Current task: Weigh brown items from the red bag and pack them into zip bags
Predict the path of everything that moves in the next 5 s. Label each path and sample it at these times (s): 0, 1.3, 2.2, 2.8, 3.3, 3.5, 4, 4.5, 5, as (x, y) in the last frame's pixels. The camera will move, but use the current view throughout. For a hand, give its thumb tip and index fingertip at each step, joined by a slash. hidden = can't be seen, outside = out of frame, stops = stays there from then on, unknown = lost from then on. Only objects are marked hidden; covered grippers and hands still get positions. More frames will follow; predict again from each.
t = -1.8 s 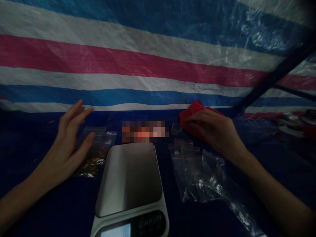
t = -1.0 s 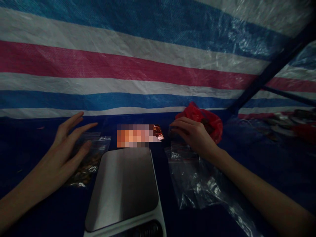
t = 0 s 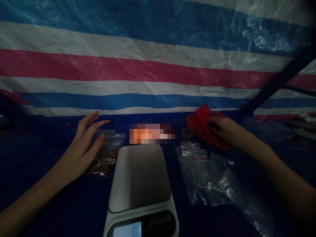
left hand: (105, 134)/(110, 123) (108, 136)/(112, 123) (107, 137)/(111, 122) (108, 137)/(110, 121) (110, 138)/(110, 118) (110, 138)/(110, 118) (109, 137)/(107, 118) stops
right hand: (212, 128)/(205, 126) (191, 129)/(190, 124) (212, 151)/(210, 149) (206, 138)/(204, 140) (203, 143)/(198, 142) (205, 148)/(202, 150) (199, 120)/(195, 116) (219, 139)/(209, 134) (217, 121)/(213, 120)

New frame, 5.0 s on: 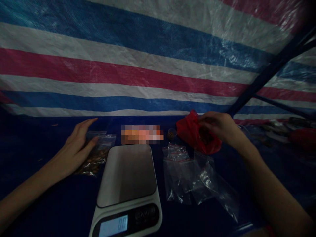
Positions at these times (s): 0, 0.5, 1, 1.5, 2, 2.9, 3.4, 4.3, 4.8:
right hand: (200, 124)/(197, 123) (183, 127)/(177, 126) (198, 137)/(191, 134) unknown

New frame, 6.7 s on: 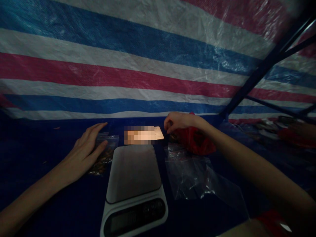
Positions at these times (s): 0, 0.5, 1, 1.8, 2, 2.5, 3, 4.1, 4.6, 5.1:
small clear zip bag: hidden hidden hidden hidden hidden hidden (183, 158) (185, 157) (180, 153) (157, 166)
left hand: (107, 140)/(106, 124) (106, 141)/(106, 124) (106, 140)/(105, 124) (106, 139)/(105, 123) (106, 140)/(106, 124) (107, 141)/(106, 125) (105, 140)/(105, 124) (103, 135)/(101, 119) (166, 149)/(165, 129) (149, 156)/(154, 154)
right hand: (168, 134)/(167, 134) (176, 134)/(176, 135) (202, 142)/(197, 143) (173, 135)/(172, 135) (174, 135)/(173, 134) (182, 129)/(177, 131) (189, 149)/(182, 150) (195, 147)/(198, 151) (178, 132)/(179, 138) (162, 159)/(156, 160)

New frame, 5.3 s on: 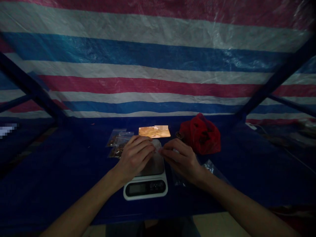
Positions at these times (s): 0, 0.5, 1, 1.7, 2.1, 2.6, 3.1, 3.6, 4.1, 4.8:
small clear plastic cup: (180, 136) (180, 136) (180, 136) (180, 136) (180, 136) (183, 135) (173, 133) (147, 133) (133, 132) (178, 132)
small clear zip bag: (158, 155) (157, 159) hidden hidden hidden (140, 141) (139, 148) (139, 149) (136, 150) (137, 152)
left hand: (155, 151)/(156, 151) (154, 153)/(162, 142) (159, 158)/(165, 151) (157, 158)/(165, 146) (156, 154)/(158, 152) (142, 137)/(144, 134) (142, 139)/(144, 136) (140, 136)/(141, 130) (141, 136)/(140, 131) (147, 135)/(142, 138)
right hand: (164, 156)/(158, 155) (162, 162)/(155, 158) (152, 172)/(151, 171) (147, 185)/(147, 162) (155, 186)/(150, 167) (180, 140)/(177, 133) (165, 140)/(167, 131) (139, 144)/(143, 128) (132, 135)/(127, 127) (170, 132)/(174, 134)

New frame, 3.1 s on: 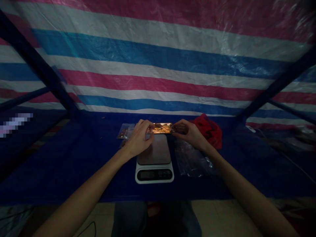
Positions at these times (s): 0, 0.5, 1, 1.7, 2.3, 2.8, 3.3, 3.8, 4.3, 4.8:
small clear plastic cup: (180, 129) (158, 126) (147, 125) (183, 129) (181, 130) stops
small clear zip bag: (150, 140) (148, 141) (146, 142) (149, 142) (161, 148) (164, 151) (167, 157) (169, 153) (156, 147) (125, 132)
left hand: (151, 132)/(154, 130) (149, 130)/(151, 125) (151, 130)/(150, 125) (157, 128)/(152, 131) (164, 136)/(161, 138) (163, 139)/(162, 143) (168, 147)/(163, 154) (168, 141)/(165, 146) (158, 131)/(157, 136) (132, 120)/(129, 122)
right hand: (172, 134)/(174, 127) (151, 135)/(154, 122) (146, 127)/(141, 120) (177, 128)/(179, 130) (167, 138)/(165, 144) (168, 140)/(166, 145) (168, 147)/(170, 155) (171, 143)/(170, 148) (182, 130)/(178, 139) (203, 127)/(208, 132)

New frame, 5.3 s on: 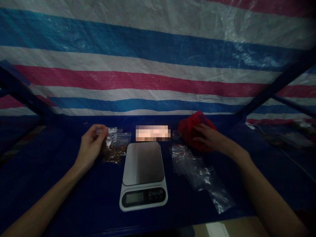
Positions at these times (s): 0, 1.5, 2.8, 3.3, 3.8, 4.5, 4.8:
small clear zip bag: (109, 145) (116, 145) stops
left hand: (109, 129)/(107, 129) (114, 138)/(116, 133) (113, 137)/(116, 134) (115, 138)/(118, 136) (117, 138)/(119, 136) (116, 140)/(118, 137) (114, 140)/(116, 136)
right hand: (196, 135)/(190, 128) (197, 131)/(193, 134) (197, 128)/(195, 132) (181, 126)/(182, 124) (174, 124)/(174, 123) (177, 125)/(177, 125) (175, 131)/(174, 132)

